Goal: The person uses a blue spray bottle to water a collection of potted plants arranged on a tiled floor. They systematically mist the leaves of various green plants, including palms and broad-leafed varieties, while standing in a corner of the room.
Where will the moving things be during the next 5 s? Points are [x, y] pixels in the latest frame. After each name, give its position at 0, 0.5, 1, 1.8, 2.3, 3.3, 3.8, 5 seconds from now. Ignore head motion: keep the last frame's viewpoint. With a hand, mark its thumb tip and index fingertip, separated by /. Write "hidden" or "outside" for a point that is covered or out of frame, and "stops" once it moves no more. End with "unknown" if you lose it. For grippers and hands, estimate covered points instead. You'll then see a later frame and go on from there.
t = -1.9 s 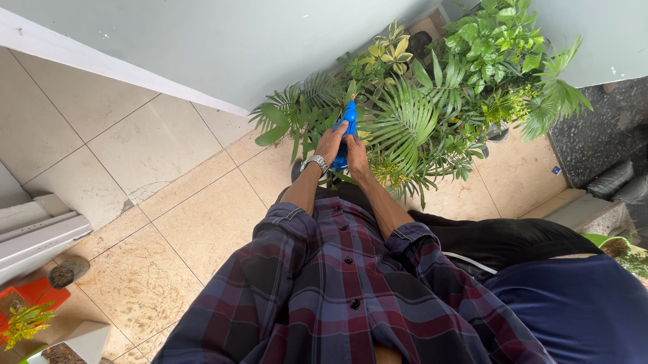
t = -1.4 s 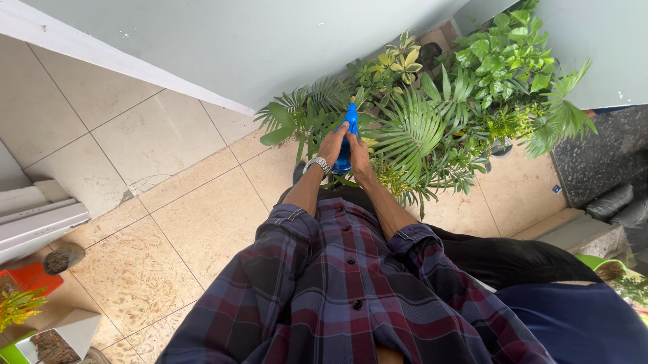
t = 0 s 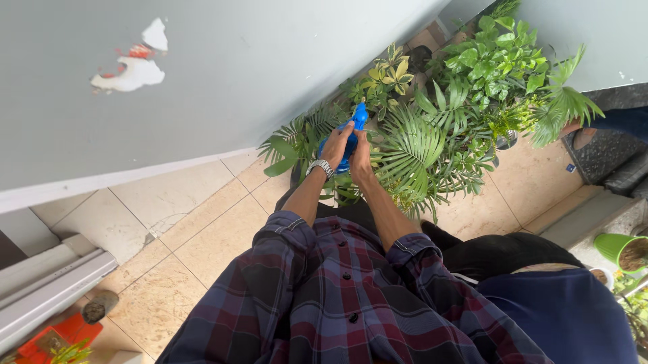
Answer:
blue spray bottle: [351, 139] [346, 142] [350, 145] [347, 147] [347, 155] [341, 161] [343, 150] [384, 127]
left hand: [351, 124]/[349, 130] [345, 129]/[341, 138] [345, 133]/[345, 145] [341, 138]/[343, 145] [341, 148]/[344, 159] [332, 150]/[334, 161] [334, 138]/[334, 148] [384, 114]/[378, 126]
right hand: [364, 131]/[348, 129] [360, 142]/[349, 138] [352, 142]/[346, 154] [352, 141]/[346, 151] [355, 152]/[344, 158] [340, 156]/[337, 164] [345, 143]/[339, 153] [393, 122]/[379, 127]

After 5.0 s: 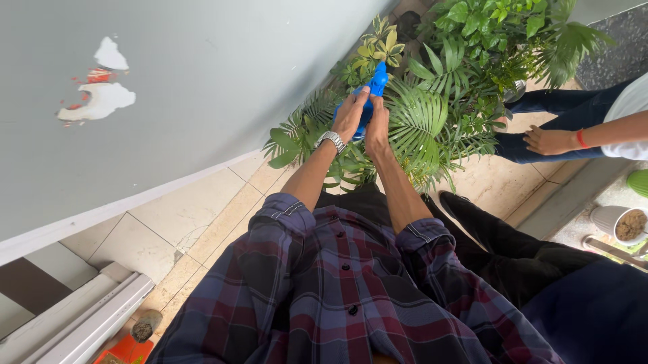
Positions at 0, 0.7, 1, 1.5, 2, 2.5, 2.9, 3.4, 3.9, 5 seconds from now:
blue spray bottle: [369, 103] [359, 118] [360, 117] [355, 119] [347, 113] [377, 121] [436, 157] [454, 186] [459, 181] [487, 159]
left hand: [365, 89]/[363, 104] [355, 103]/[348, 113] [355, 102]/[350, 114] [348, 104]/[348, 114] [339, 93]/[337, 113] [368, 93]/[370, 123] [437, 140]/[426, 164] [458, 181]/[441, 194] [459, 175]/[445, 189] [490, 147]/[479, 152]
right hand: [376, 96]/[364, 104] [365, 109]/[355, 114] [365, 111]/[357, 119] [360, 112]/[349, 119] [348, 110]/[337, 108] [386, 114]/[364, 120] [449, 156]/[423, 165] [460, 193]/[446, 196] [463, 183]/[453, 188] [495, 157]/[479, 156]

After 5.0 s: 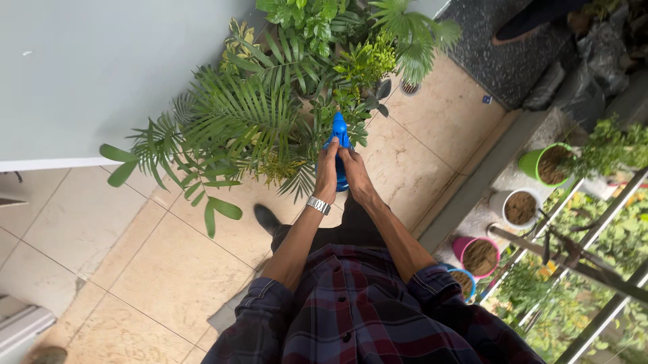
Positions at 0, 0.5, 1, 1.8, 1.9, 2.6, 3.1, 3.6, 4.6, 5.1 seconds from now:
blue spray bottle: [339, 152] [349, 121] [356, 113] [355, 88] [356, 86] [357, 88] [345, 102] [317, 118] [284, 132] [265, 154]
left hand: [333, 140]/[337, 145] [337, 111]/[348, 115] [343, 98]/[351, 112] [340, 81]/[346, 89] [341, 78]/[345, 92] [341, 83]/[344, 93] [329, 94]/[336, 104] [304, 108]/[311, 119] [271, 124]/[283, 135] [253, 139]/[267, 156]
right hand: [343, 149]/[333, 151] [350, 118]/[344, 124] [356, 100]/[348, 109] [354, 82]/[352, 92] [355, 79]/[354, 91] [354, 80]/[358, 92] [342, 93]/[339, 106] [317, 110]/[312, 121] [282, 129]/[279, 138] [268, 150]/[261, 156]

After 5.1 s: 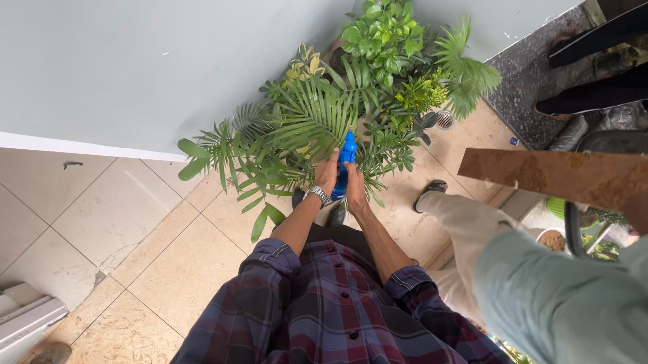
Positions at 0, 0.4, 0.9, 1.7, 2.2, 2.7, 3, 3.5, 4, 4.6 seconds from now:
blue spray bottle: [344, 166] [322, 174] [310, 172] [291, 166] [284, 162] [286, 163] [284, 159] [283, 158] [283, 151] [283, 152]
left hand: [336, 148]/[341, 168] [311, 162]/[319, 175] [299, 164]/[307, 177] [282, 152]/[285, 164] [276, 147]/[279, 161] [278, 150]/[280, 161] [276, 147]/[278, 156] [276, 146]/[278, 156] [274, 139]/[281, 151] [275, 139]/[280, 152]
right hand: [351, 162]/[340, 167] [323, 172]/[316, 176] [310, 175]/[306, 174] [288, 170]/[282, 169] [287, 158]/[277, 160] [285, 159]/[279, 162] [283, 156]/[277, 161] [282, 153]/[277, 160] stops

